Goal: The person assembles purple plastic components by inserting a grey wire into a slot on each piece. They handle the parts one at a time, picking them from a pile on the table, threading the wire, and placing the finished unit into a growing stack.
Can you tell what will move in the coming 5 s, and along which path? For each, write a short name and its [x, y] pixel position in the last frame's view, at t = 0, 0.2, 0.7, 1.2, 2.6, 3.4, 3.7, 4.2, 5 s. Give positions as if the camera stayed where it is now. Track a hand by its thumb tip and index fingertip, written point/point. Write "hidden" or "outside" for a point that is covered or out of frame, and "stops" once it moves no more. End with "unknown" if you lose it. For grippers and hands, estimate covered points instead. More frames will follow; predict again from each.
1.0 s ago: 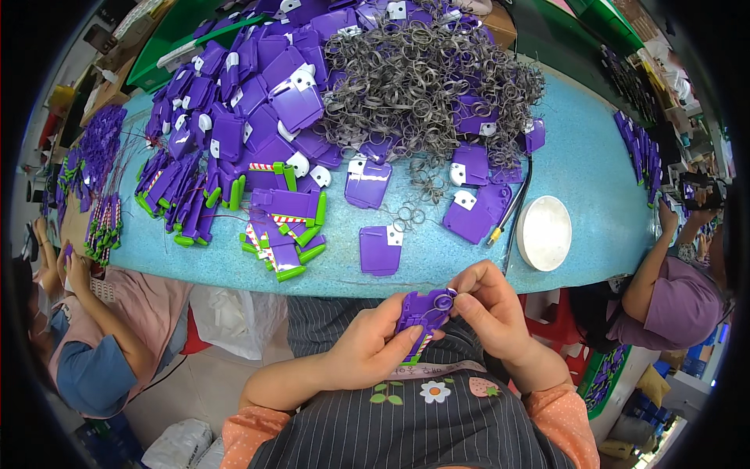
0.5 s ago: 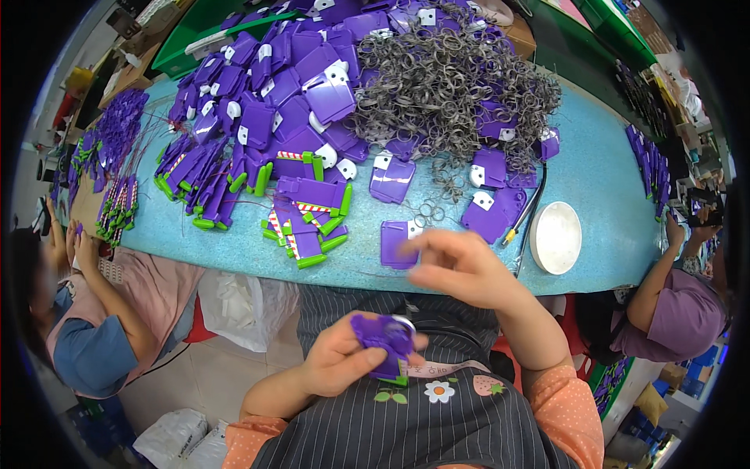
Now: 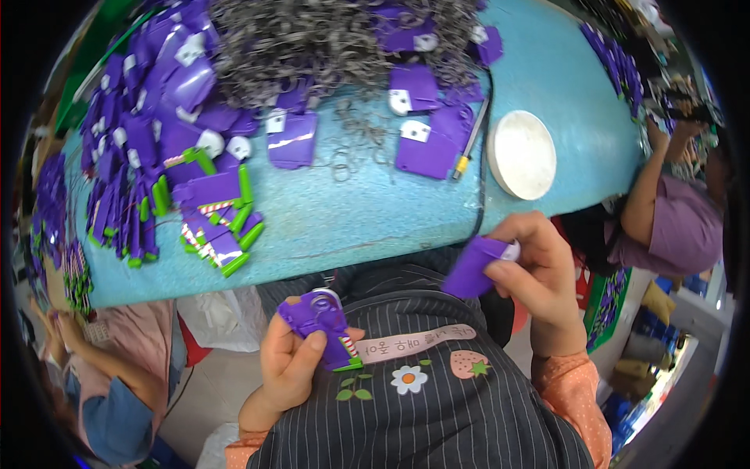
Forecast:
purple toy body with green end: [323, 328] [335, 335] [338, 356] [388, 324] [386, 300] [385, 277] [407, 291] [539, 246] [582, 149]
purple cover with white corner: [478, 267] [509, 274] [544, 264] [410, 298] [386, 285] [378, 265] [409, 285] [543, 237] [579, 129]
purple cover with white corner: [292, 138] [292, 138] [292, 138] [292, 138] [292, 138] [292, 138] [292, 138] [292, 138] [354, 269]
left hand: [317, 335]/[316, 301] [332, 342]/[334, 309] [337, 364]/[329, 330] [395, 329]/[400, 281] [390, 299]/[395, 271] [377, 277]/[374, 256] [408, 293]/[402, 276] [409, 246]/[367, 200] [354, 306]/[340, 250]
right hand: [487, 267]/[496, 240] [518, 274]/[519, 259] [543, 270]/[549, 259] [425, 297]/[407, 268] [399, 298]/[411, 272] [403, 286]/[405, 272] [426, 293]/[421, 268] [543, 244]/[542, 225] [376, 297]/[352, 211]

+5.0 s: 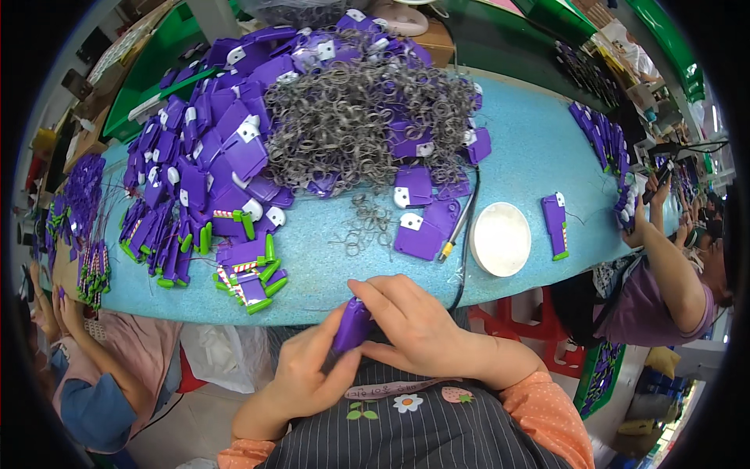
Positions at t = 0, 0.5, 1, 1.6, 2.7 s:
purple cover with white corner: [354, 324] [357, 281] [343, 275] stops
purple plastic base plate: [348, 329] [291, 316] [282, 305] [384, 338] [389, 359]
purple striped piece with green end: [245, 252] [245, 252] [338, 264] [368, 365] [376, 359]
left hand: [351, 349]/[345, 306] [282, 321]/[286, 303] [273, 309]/[282, 289] [377, 344]/[393, 335] [372, 374]/[384, 348]
right hand: [369, 346]/[357, 278] [367, 307]/[346, 241] [370, 305]/[362, 288] [341, 252]/[331, 237] [366, 269]/[371, 256]

